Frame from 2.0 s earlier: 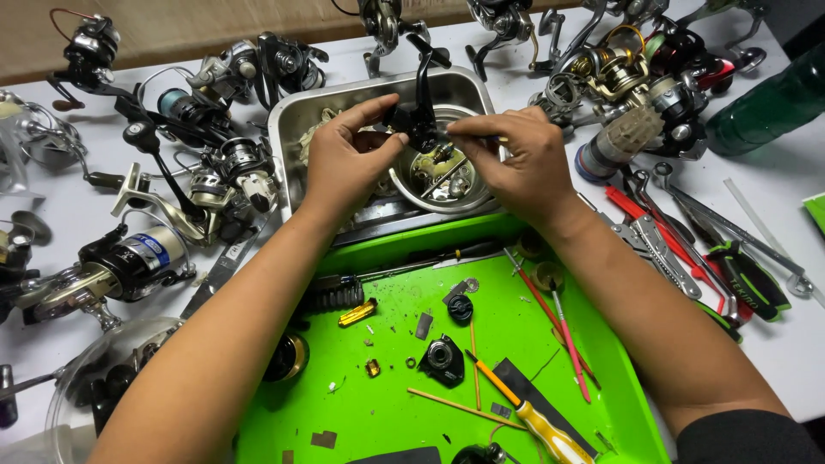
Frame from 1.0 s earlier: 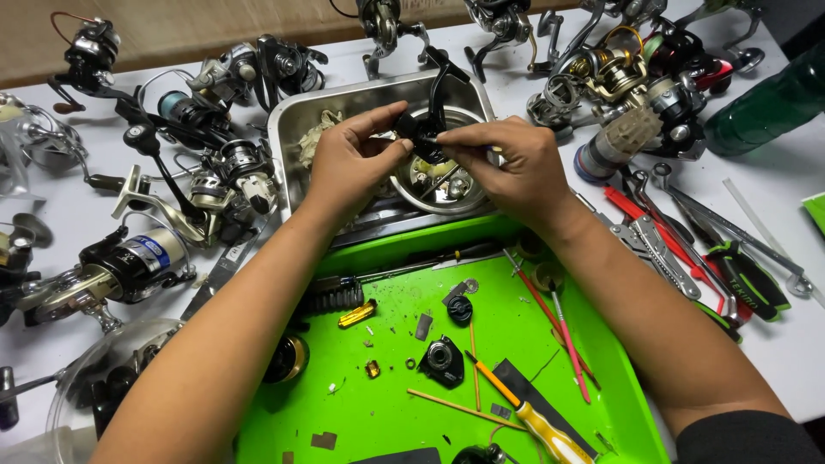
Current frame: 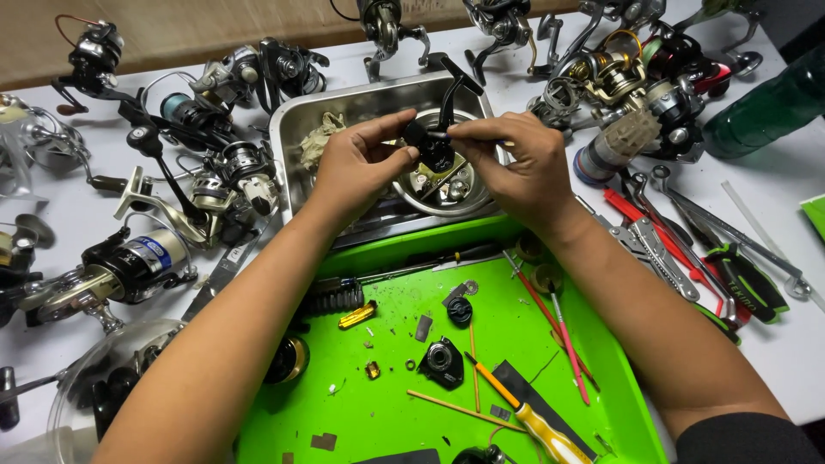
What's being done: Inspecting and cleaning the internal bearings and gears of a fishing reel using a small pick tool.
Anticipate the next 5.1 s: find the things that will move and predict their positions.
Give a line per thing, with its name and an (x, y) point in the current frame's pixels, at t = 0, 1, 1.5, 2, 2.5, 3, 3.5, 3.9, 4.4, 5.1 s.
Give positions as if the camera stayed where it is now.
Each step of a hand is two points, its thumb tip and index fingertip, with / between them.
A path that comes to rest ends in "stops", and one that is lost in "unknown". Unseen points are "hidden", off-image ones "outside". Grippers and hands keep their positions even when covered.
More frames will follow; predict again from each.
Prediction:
black fishing reel body: (437, 142) (441, 141) (445, 145) (443, 150) (440, 147) (438, 135) (420, 125) (422, 126) (426, 131) (427, 132)
small blue-handled brush: (472, 138) (482, 131) (483, 134) (471, 145) (469, 146) (502, 123) (477, 139) (491, 124) (486, 127) (479, 134)
left hand: (417, 154)/(415, 113) (415, 154)/(414, 111) (418, 163)/(419, 120) (416, 164)/(415, 123) (414, 159)/(413, 121) (409, 158)/(407, 113) (406, 141)/(395, 93) (406, 142)/(399, 100) (411, 148)/(404, 105) (411, 150)/(404, 106)
right hand: (455, 139)/(449, 135) (462, 129)/(460, 123) (461, 130)/(459, 129) (452, 145)/(452, 140) (451, 144)/(451, 140) (492, 113)/(487, 111) (469, 143)/(464, 135) (479, 115)/(473, 110) (474, 120)/(471, 113) (465, 132)/(461, 128)

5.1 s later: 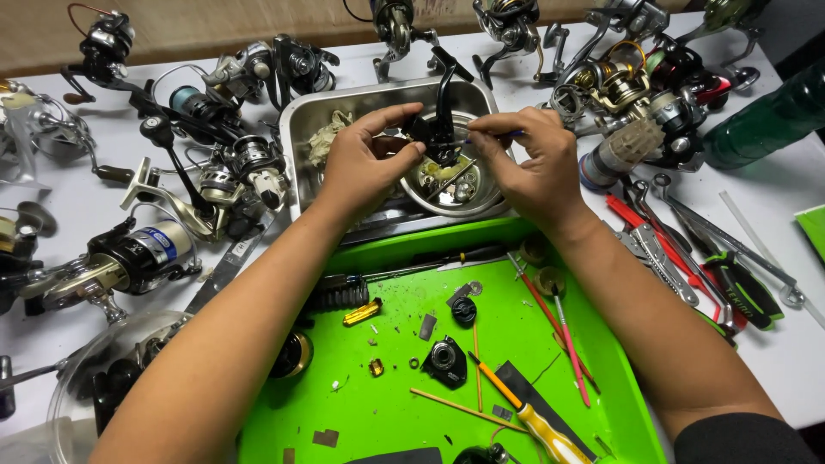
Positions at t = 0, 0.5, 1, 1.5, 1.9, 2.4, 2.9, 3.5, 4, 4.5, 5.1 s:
black fishing reel body: (438, 133) (442, 133) (443, 137) (445, 145) (458, 142) (454, 142) (435, 137) (421, 134) (435, 144) (425, 138) (421, 133)
small blue-handled brush: (490, 137) (485, 136) (505, 130) (505, 132) (505, 123) (499, 128) (509, 114) (486, 134) (490, 143) stops
left hand: (421, 150)/(416, 107) (423, 151)/(418, 106) (426, 155)/(425, 106) (436, 168)/(447, 130) (442, 172)/(461, 153) (444, 162)/(451, 123) (420, 137)/(423, 116) (406, 125)/(404, 114) (423, 141)/(422, 121) (412, 128)/(410, 115) (404, 130)/(401, 124)
right hand: (476, 135)/(473, 130) (473, 143)/(463, 135) (490, 124)/(481, 115) (482, 124)/(478, 115) (488, 121)/(486, 117) (467, 137)/(464, 124) (500, 105)/(493, 101) (470, 137)/(470, 134) (469, 141)/(466, 132) (484, 133)/(477, 133) (478, 134)/(472, 135)

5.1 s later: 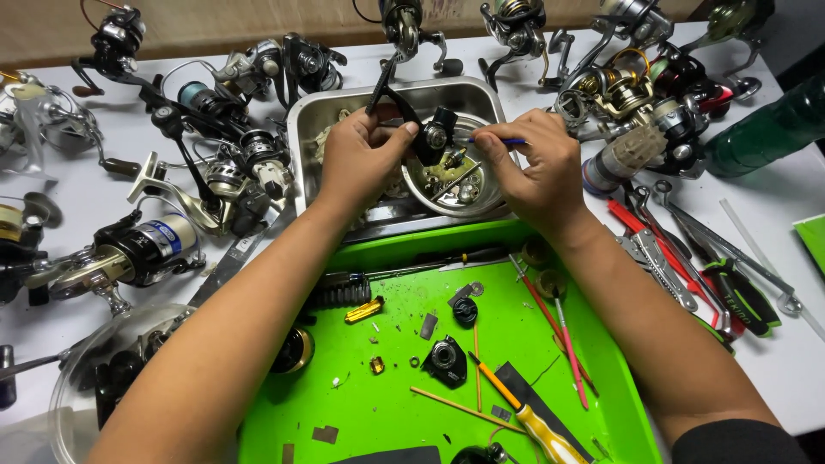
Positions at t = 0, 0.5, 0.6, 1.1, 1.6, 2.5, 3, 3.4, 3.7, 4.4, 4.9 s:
black fishing reel body: (427, 133) (425, 131) (428, 132) (439, 144) (438, 150) (429, 135) (432, 144) (435, 146) (428, 138) (420, 128) (421, 128)
small blue-handled brush: (496, 142) (487, 155) (492, 146) (491, 153) (494, 154) (506, 134) (510, 130) (499, 135) (510, 136) (500, 142) (497, 144)
left hand: (411, 129)/(407, 124) (410, 125)/(403, 117) (413, 126)/(406, 118) (428, 140)/(422, 129) (428, 138)/(425, 134) (408, 122)/(408, 122) (413, 128)/(412, 133) (418, 132)/(420, 127) (406, 122)/(409, 122) (397, 118)/(400, 114) (397, 116)/(399, 112)
right hand: (485, 135)/(478, 136) (466, 149)/(460, 152) (478, 144)/(471, 143) (469, 149)/(462, 146) (468, 149)/(463, 150) (499, 124)/(492, 129) (498, 120)/(492, 124) (489, 130)/(485, 132) (499, 128)/(495, 133) (483, 139)/(480, 137) (479, 139)/(473, 138)

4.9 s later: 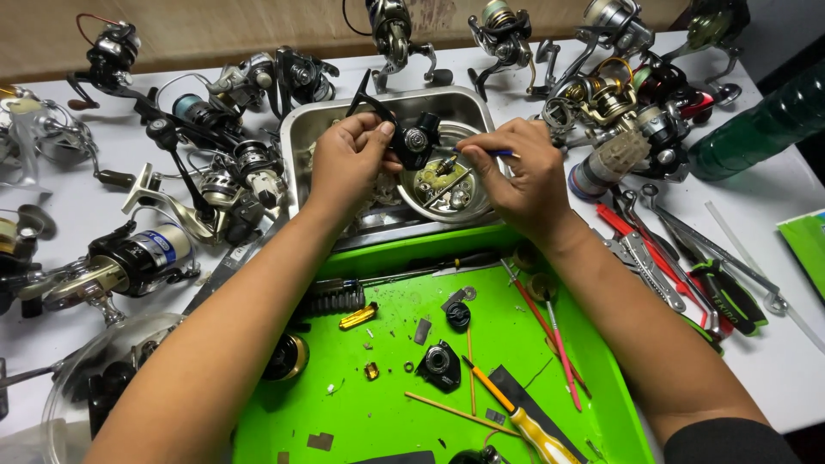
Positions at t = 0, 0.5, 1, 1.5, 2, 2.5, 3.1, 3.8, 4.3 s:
black fishing reel body: (411, 138) (413, 139) (413, 140) (408, 136) (427, 145) (415, 145) (419, 146) stops
small blue-handled brush: (485, 152) (492, 146) (487, 151) (489, 141) (477, 157) (469, 157) (507, 143) (497, 146) (495, 143)
left hand: (388, 126)/(390, 122) (389, 127)/(391, 121) (389, 128)/(391, 120) (388, 120)/(389, 110) (410, 135)/(417, 123) (419, 133)/(415, 101) (413, 138)/(407, 101) (416, 138)/(414, 105) (417, 140)/(417, 105)
right hand: (467, 148)/(462, 147) (478, 140)/(472, 137) (473, 147)/(468, 144) (476, 134)/(475, 140) (462, 158)/(462, 158) (459, 157)/(455, 153) (500, 130)/(489, 129) (483, 134)/(472, 130) (484, 132)/(471, 127)

